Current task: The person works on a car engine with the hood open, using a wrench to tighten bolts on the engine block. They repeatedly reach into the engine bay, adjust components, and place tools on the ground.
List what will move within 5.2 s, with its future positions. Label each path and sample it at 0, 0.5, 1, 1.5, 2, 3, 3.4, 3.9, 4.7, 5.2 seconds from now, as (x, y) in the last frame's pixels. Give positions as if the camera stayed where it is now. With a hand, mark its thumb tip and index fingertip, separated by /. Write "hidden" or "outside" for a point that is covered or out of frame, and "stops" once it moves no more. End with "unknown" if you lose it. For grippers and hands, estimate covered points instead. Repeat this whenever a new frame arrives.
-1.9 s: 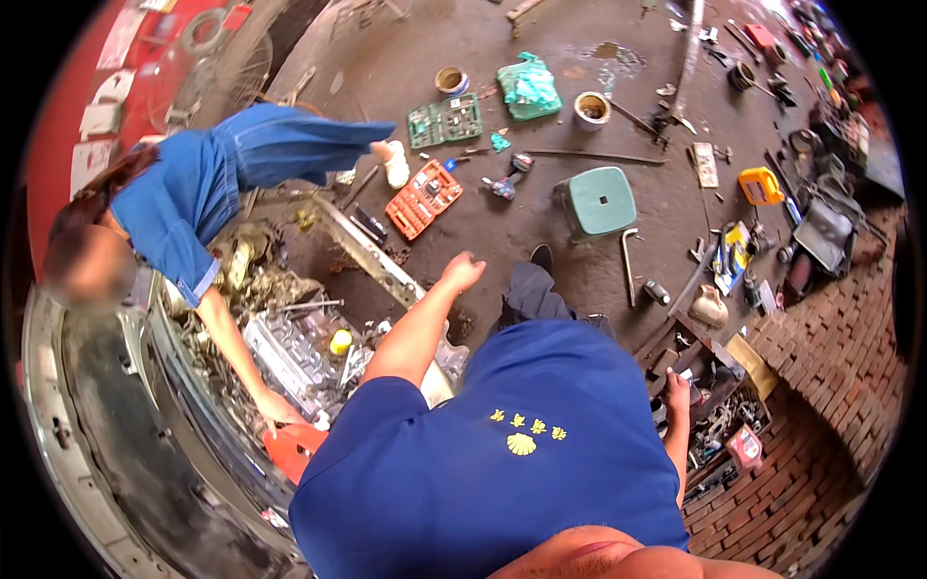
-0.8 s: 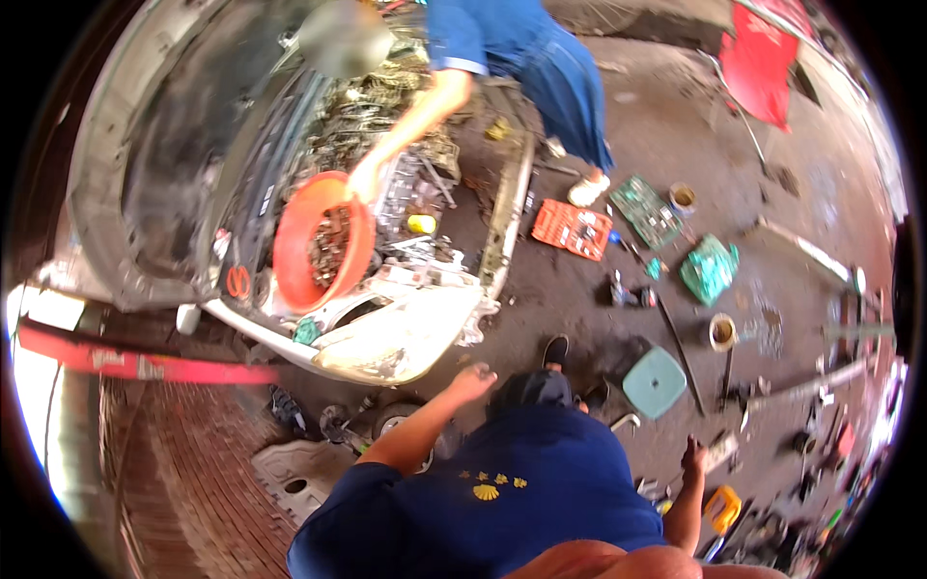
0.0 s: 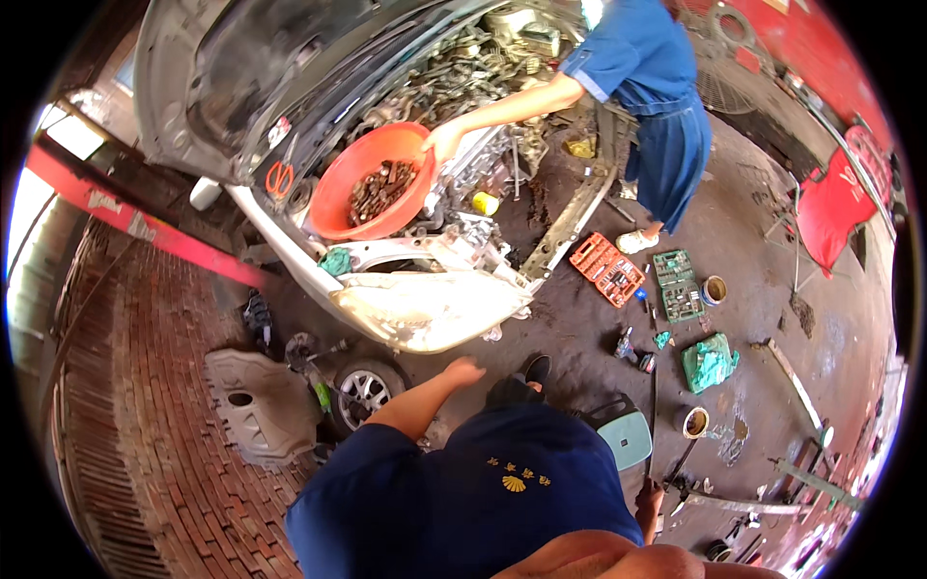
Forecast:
left hand: (485, 370)/(473, 364) (487, 372)/(475, 365) (484, 376)/(472, 369) (549, 373)/(547, 353) (616, 407)/(631, 378) (593, 386)/(596, 362) (590, 377)/(594, 354) (573, 351)/(578, 334) (590, 310)/(586, 294) (552, 231)/(548, 236)
right hand: (649, 473)/(641, 488) (641, 476)/(638, 489) (642, 475)/(637, 485) (630, 487)/(622, 496) (625, 490)/(618, 499) (637, 482)/(629, 493) (628, 485)/(625, 493) (616, 481)/(605, 493) (671, 425)/(664, 437) (705, 408)/(698, 419)

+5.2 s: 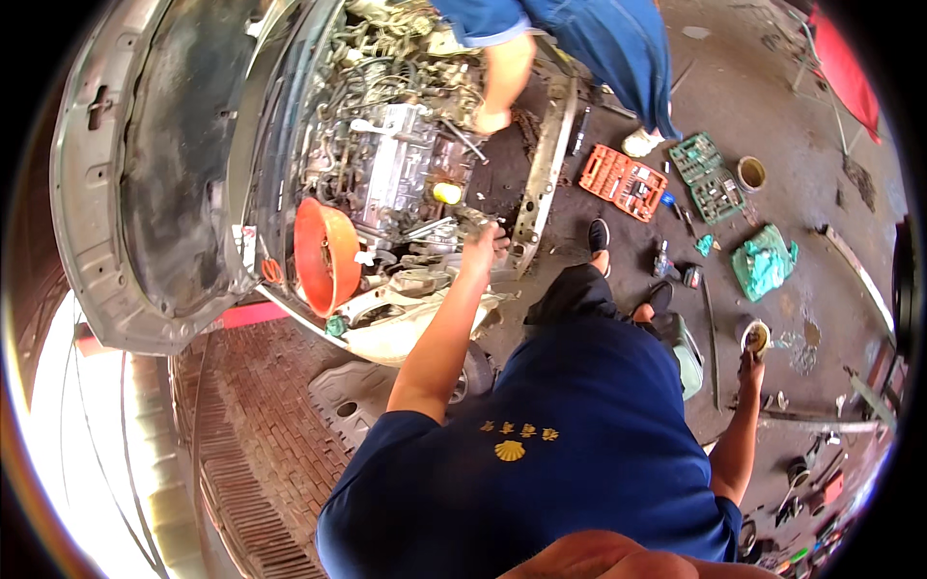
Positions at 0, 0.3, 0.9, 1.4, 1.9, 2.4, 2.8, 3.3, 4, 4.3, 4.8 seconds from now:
chrome ratchet wrench with dark grip: (391, 133) (391, 133) (386, 134) (415, 124) (462, 132) (487, 139) (482, 148) (491, 149) (479, 143) stops
left hand: (492, 222)/(495, 224) (423, 162)/(429, 166) (414, 146)/(423, 165) (428, 156)/(416, 156) (488, 177)/(486, 180) (509, 178)/(510, 187) (508, 181)/(508, 185) (520, 186)/(521, 191) (504, 183)/(502, 197) (503, 183)/(503, 191) (514, 179)/(514, 191)
right hand: (746, 344)/(741, 356) (731, 364)/(726, 377) (705, 235)/(710, 249) (454, 95)/(458, 79) (494, 99)/(493, 110) (500, 124)/(507, 131) (492, 132)/(500, 139) (499, 136)/(509, 141) (487, 133)/(501, 142) (487, 130)/(501, 139) (491, 125)/(503, 134)

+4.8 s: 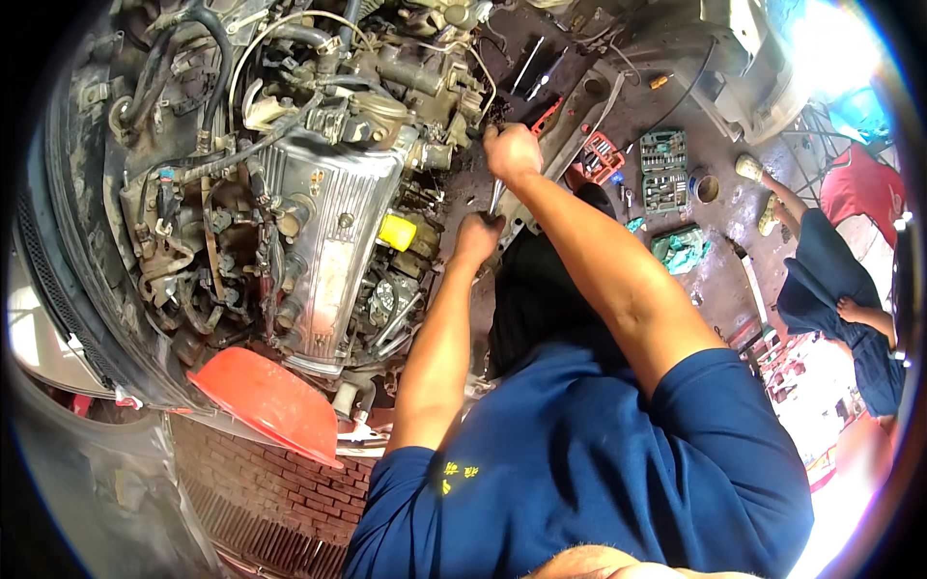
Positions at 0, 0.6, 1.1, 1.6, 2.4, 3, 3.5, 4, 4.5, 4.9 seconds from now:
chrome ratchet wrench with dark grip: (495, 197) (510, 193) (508, 186) (487, 184) (496, 189) (493, 178) (503, 189) (501, 190) (489, 184) (496, 201)
left hand: (504, 216)/(494, 224) (510, 223)/(500, 217) (514, 211)/(504, 211) (484, 213)/(468, 224) (501, 215)/(494, 224) (491, 214)/(480, 208) (509, 215)/(499, 222) (502, 216)/(496, 216) (488, 215)/(481, 213) (490, 230)/(480, 222)
right hand: (490, 126)/(498, 135) (507, 121)/(511, 132) (501, 115)/(507, 126) (501, 118)/(506, 129) (506, 96)/(510, 106) (527, 98)/(523, 114) (516, 105)/(520, 114) (519, 103)/(527, 116) (496, 111)/(501, 119) (495, 137)/(498, 142)

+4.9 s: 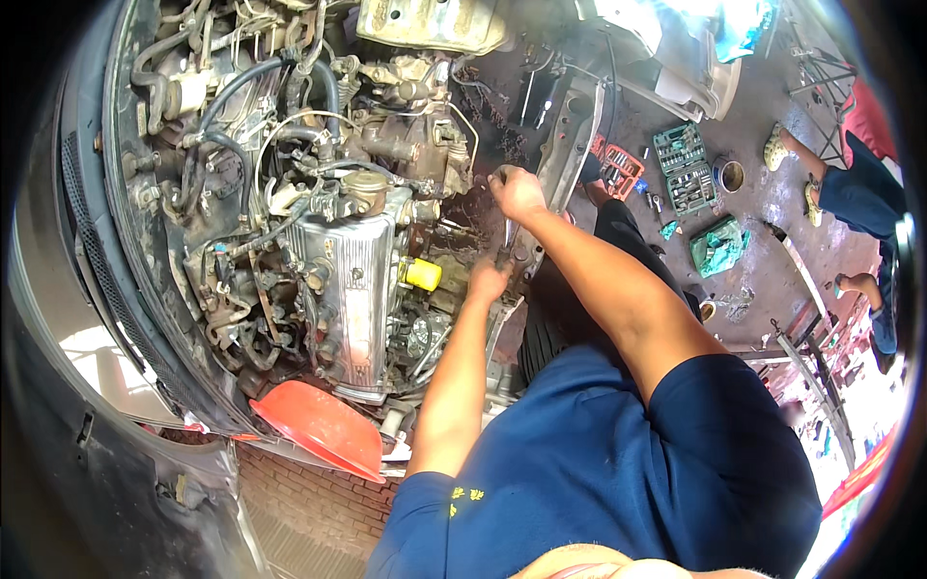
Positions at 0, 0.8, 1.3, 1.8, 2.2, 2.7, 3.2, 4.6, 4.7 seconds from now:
chrome ratchet wrench with dark grip: (508, 233) (506, 234) (502, 235) (507, 233) (503, 230) (515, 213) (502, 223) (529, 242) (535, 245)
left hand: (510, 260)/(502, 254) (515, 256)/(507, 255) (511, 260)/(508, 256) (516, 259)/(511, 257) (510, 259)/(502, 257) (518, 239)/(510, 239) (520, 242)/(519, 243) (534, 263)/(526, 257) (536, 263)/(529, 257)
right hand: (491, 176)/(498, 179) (483, 174)/(493, 176) (483, 169)/(493, 170) (485, 163)/(500, 160) (482, 168)/(496, 165) (480, 168)/(488, 155) (477, 174)/(488, 166) (533, 223)/(526, 206) (539, 242)/(530, 216)

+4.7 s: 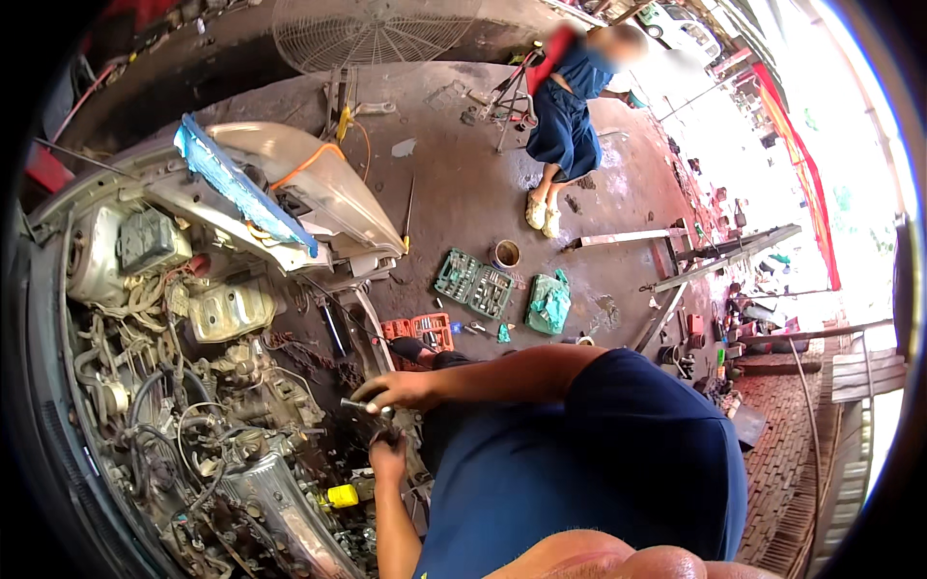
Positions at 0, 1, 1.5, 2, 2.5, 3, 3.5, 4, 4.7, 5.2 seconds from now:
chrome ratchet wrench with dark grip: (384, 420) (527, 339) (576, 371) (551, 320) (525, 351) (407, 391) (367, 418) (346, 416) (353, 425) (364, 414)
left hand: (403, 433)/(398, 434) (416, 476)/(409, 476) (456, 497)/(442, 501) (406, 500)/(390, 500) (302, 492)/(266, 472) (292, 483)/(264, 458) (299, 488)/(275, 463) (295, 500)/(270, 474) (294, 499)/(269, 473) (295, 493)/(273, 467)
right hand: (369, 412)/(359, 403) (534, 361)/(524, 353) (565, 375)/(568, 378) (540, 328)/(552, 332) (523, 365)/(514, 355) (396, 404)/(396, 385) (329, 394)/(339, 401) (328, 417)/(333, 404) (351, 441)/(358, 431) (363, 433)/(376, 437)

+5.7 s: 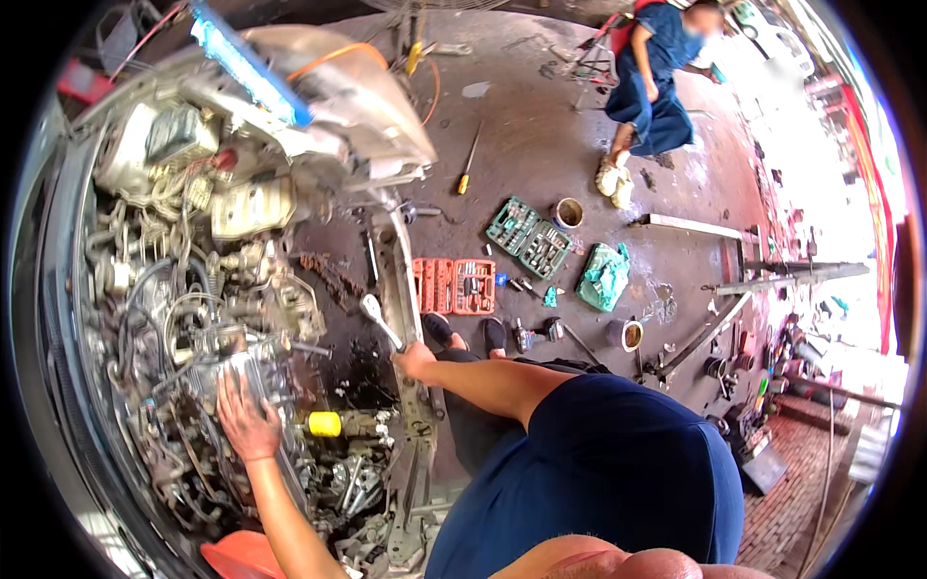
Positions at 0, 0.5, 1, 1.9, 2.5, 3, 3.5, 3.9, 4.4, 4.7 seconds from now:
chrome ratchet wrench with dark grip: (388, 330) (364, 326) (356, 337) (362, 334) (383, 330) (363, 353) (377, 340) (375, 340) (370, 347) (370, 347)
right hand: (392, 358)/(405, 366) (356, 358)/(360, 362) (345, 362)/(349, 366) (355, 362)/(365, 367) (379, 355)/(388, 363) (353, 381)/(361, 386) (377, 359)/(391, 361) (371, 364)/(381, 371) (369, 367)/(378, 373) (373, 364)/(381, 364)

